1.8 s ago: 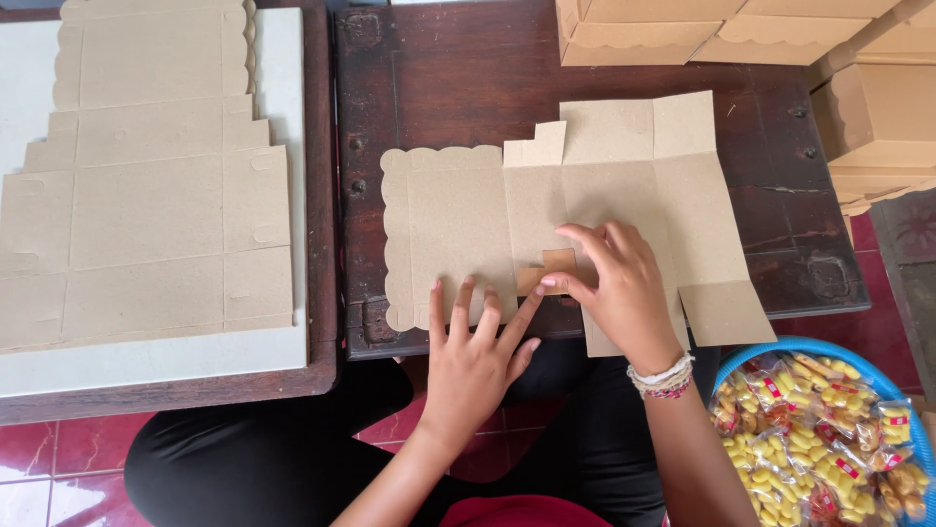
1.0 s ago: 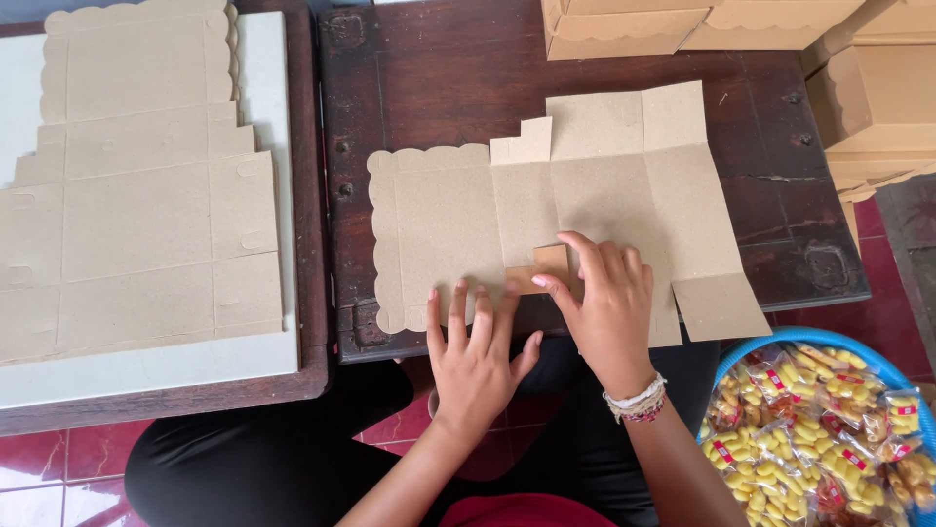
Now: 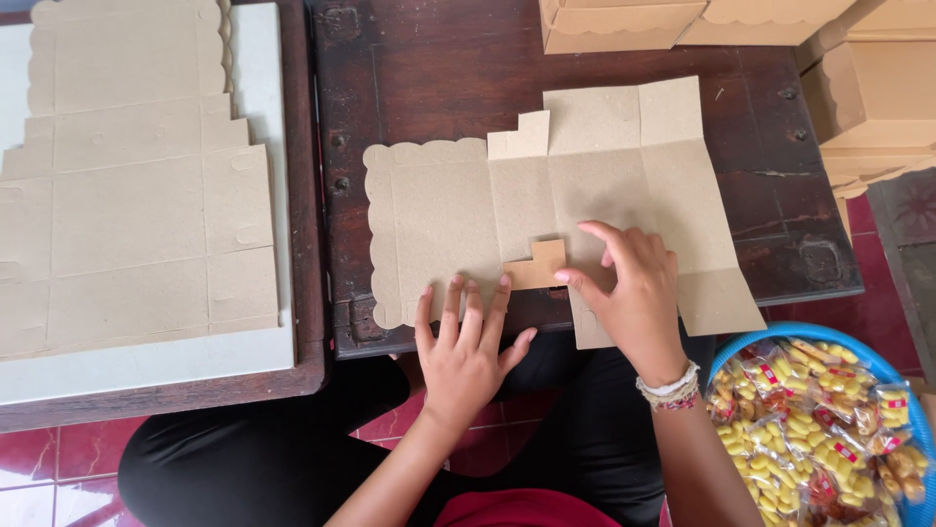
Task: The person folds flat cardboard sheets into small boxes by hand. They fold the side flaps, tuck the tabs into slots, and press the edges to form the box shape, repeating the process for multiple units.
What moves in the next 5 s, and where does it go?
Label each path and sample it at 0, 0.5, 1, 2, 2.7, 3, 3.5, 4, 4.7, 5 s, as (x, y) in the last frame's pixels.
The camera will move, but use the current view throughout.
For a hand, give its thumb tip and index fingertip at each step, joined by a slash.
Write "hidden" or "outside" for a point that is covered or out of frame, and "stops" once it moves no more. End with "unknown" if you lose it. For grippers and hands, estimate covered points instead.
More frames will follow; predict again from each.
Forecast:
brown cardboard box blank with scalloped edges: (554, 214) (556, 213) (558, 213) (559, 213) (559, 215) (556, 214) (555, 213) (560, 217) (565, 251) (577, 277)
left hand: (536, 327)/(508, 280) (535, 331)/(496, 281) (539, 331)/(498, 283) (536, 333)/(493, 284) (536, 336)/(490, 288) (535, 334)/(493, 286) (533, 333)/(488, 285) (534, 338)/(491, 292) (506, 317)/(485, 288) (475, 320)/(486, 326)
right hand: (557, 275)/(582, 227) (505, 289)/(535, 202) (500, 291)/(523, 206) (499, 287)/(528, 219) (522, 284)/(548, 220) (523, 283)/(545, 226) (486, 279)/(515, 221) (489, 291)/(517, 228) (542, 325)/(548, 331) (566, 412)/(553, 358)

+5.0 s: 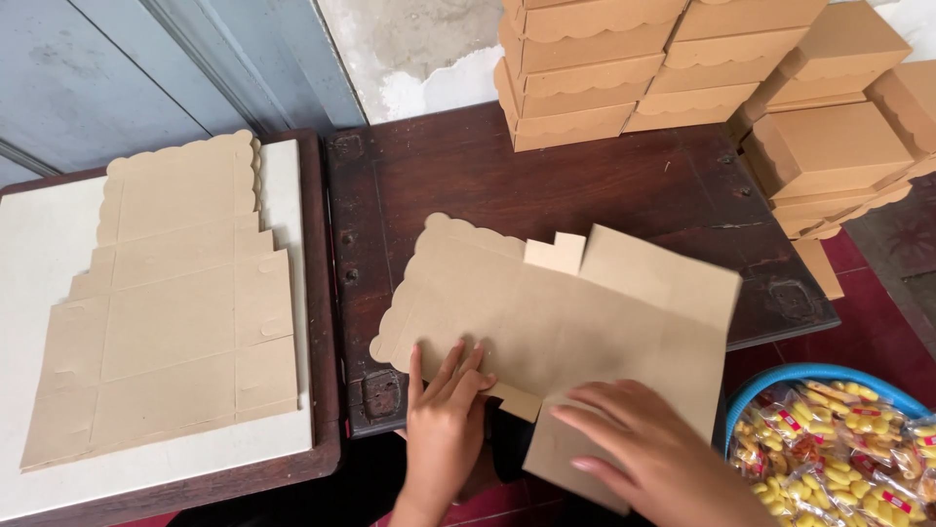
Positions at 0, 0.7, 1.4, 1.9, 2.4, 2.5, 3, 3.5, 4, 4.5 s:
brown cardboard box blank with scalloped edges: (563, 334) (502, 396) (484, 359) (405, 322) (392, 285) (397, 275) (437, 254) (441, 245) (436, 234) (436, 232)
left hand: (477, 385)/(488, 389) (422, 387)/(418, 383) (418, 375)/(391, 366) (406, 351)/(384, 310) (426, 325)/(378, 310) (418, 326)/(369, 304) (415, 294)/(385, 266) (487, 385)/(473, 366) (464, 382)/(461, 367) (443, 358)/(451, 357)
right hand: (571, 465)/(551, 412) (621, 327)/(583, 283) (539, 326)/(528, 305) (575, 338)/(564, 343) (483, 410)/(489, 386) (487, 417)/(484, 385) (532, 392)/(518, 357) (531, 355)/(510, 344) (504, 364)/(498, 352) (497, 337)/(496, 331)

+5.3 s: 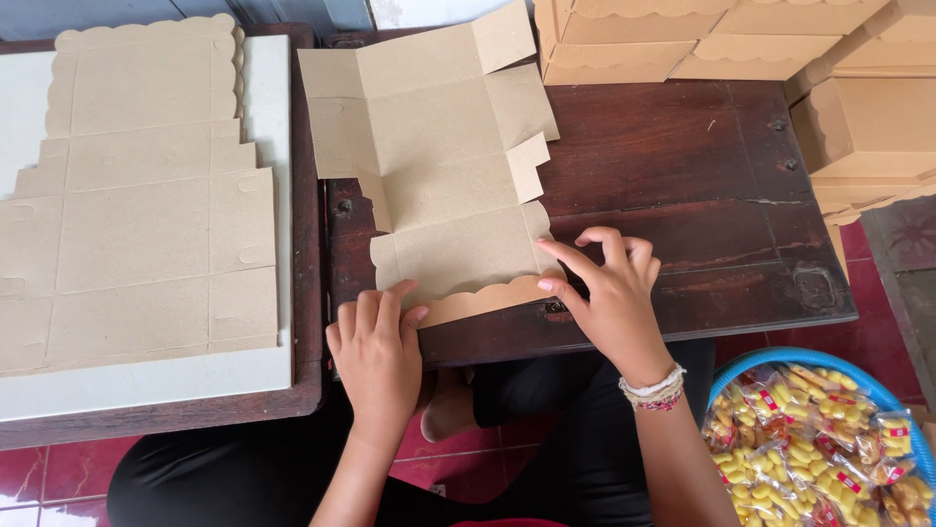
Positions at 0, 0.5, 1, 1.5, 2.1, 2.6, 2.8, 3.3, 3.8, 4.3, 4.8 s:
left hand: (426, 308)/(411, 288) (475, 349)/(484, 304) (478, 330)/(476, 311) (439, 337)/(448, 311) (400, 354)/(407, 329) (401, 356)/(411, 328) (403, 357)/(413, 327) (404, 356)/(407, 322) (402, 354)/(408, 324) (405, 353)/(406, 324) (484, 308)/(484, 283)
right hand: (541, 282)/(542, 248) (526, 311)/(504, 297) (493, 323)/(492, 311) (528, 329)/(497, 309) (584, 320)/(541, 298) (497, 333)/(485, 312) (458, 348)/(442, 321) (452, 344)/(441, 319) (501, 318)/(480, 310) (568, 296)/(551, 281) (546, 289)/(541, 283)

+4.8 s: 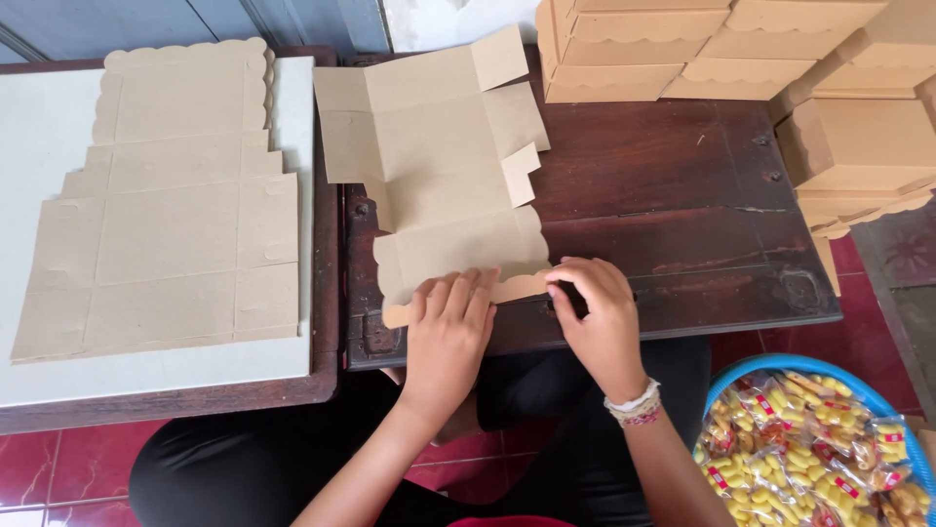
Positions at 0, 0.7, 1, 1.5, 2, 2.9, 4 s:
brown cardboard box blank with scalloped edges: (443, 176) (417, 235) (420, 271) (562, 258) (576, 254) stops
left hand: (490, 301)/(491, 278) (327, 363)/(377, 385) (294, 375)/(303, 413) (414, 354)/(443, 322) (457, 337)/(451, 312) (452, 301)/(447, 282) (491, 330)/(486, 315)
right hand: (548, 285)/(543, 279) (499, 309)/(494, 297) (456, 334)/(448, 339) (532, 320)/(518, 325) (505, 333)/(504, 316) (506, 297)/(509, 290) (500, 330)/(494, 311)

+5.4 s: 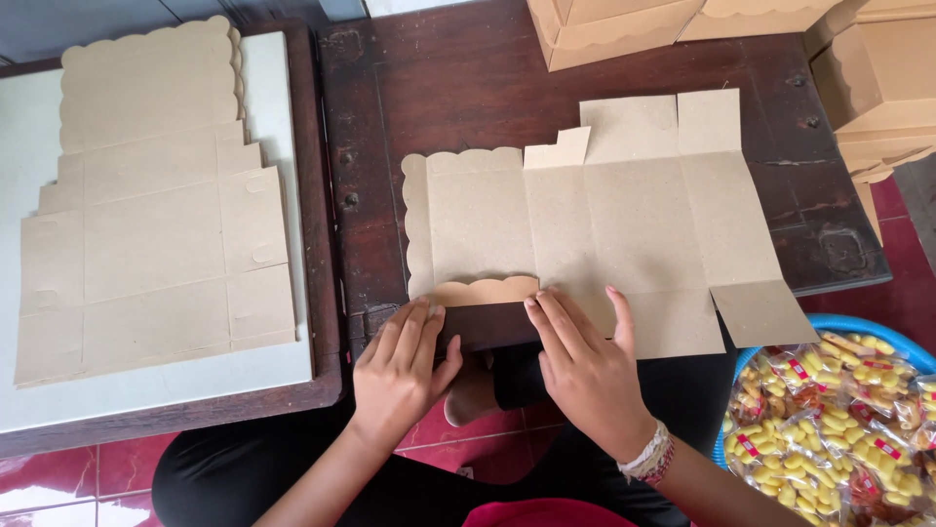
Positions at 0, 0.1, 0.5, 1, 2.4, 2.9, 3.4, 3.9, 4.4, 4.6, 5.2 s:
brown cardboard box blank with scalloped edges: (591, 228) (591, 229) (589, 232) (589, 228) (588, 233) (577, 226) (610, 272) (583, 288) (507, 329) (502, 331) (443, 284)
left hand: (455, 332)/(440, 312) (454, 331)/(440, 310) (447, 332)/(436, 307) (445, 337)/(437, 309) (463, 338)/(465, 310) (539, 342)/(524, 281) (546, 344)/(516, 313) (581, 426)/(597, 400) (402, 401)/(408, 412) (341, 353)/(377, 392) (147, 271)/(120, 237)
right hand: (552, 333)/(528, 304) (551, 331)/(529, 303) (500, 336)/(489, 297) (457, 335)/(446, 299) (540, 317)/(517, 304) (667, 353)/(684, 264) (765, 386)/(777, 359) (618, 431)/(637, 398) (728, 302)/(725, 282) (657, 300)/(613, 266) (593, 288)/(584, 285)

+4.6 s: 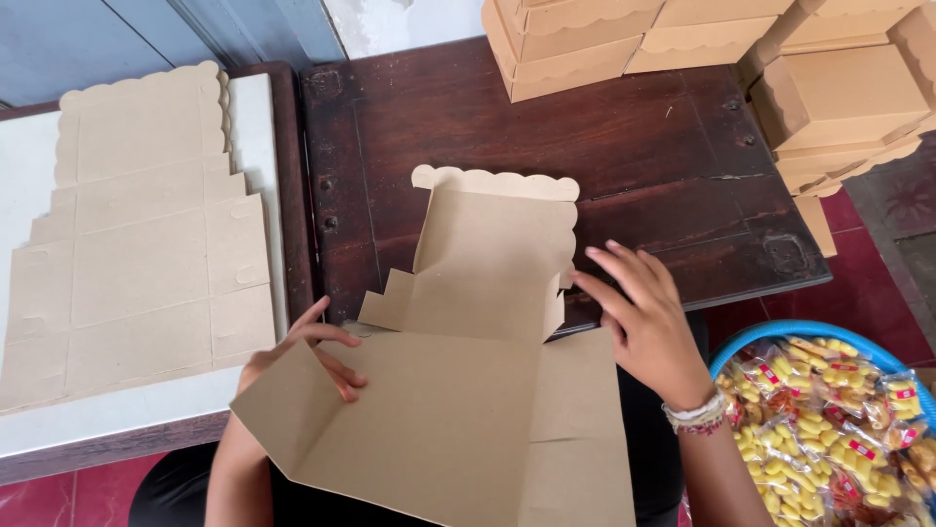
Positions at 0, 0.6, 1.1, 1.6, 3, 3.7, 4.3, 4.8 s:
brown cardboard box blank with scalloped edges: (471, 337) (417, 296) (411, 247) (422, 231) stops
left hand: (317, 361)/(353, 399) (133, 285)/(110, 252) (496, 296)/(510, 264) (511, 280)/(517, 273) (512, 266)/(489, 234) (536, 270)/(539, 256) (524, 292)/(532, 272) (491, 302)/(485, 280)
right hand: (618, 305)/(573, 274) (557, 295)/(547, 292) (554, 244)/(540, 244) (543, 272)/(545, 269) (556, 245)/(573, 235) (552, 260)/(579, 242) (529, 267)/(567, 244) (521, 264)/(561, 217)

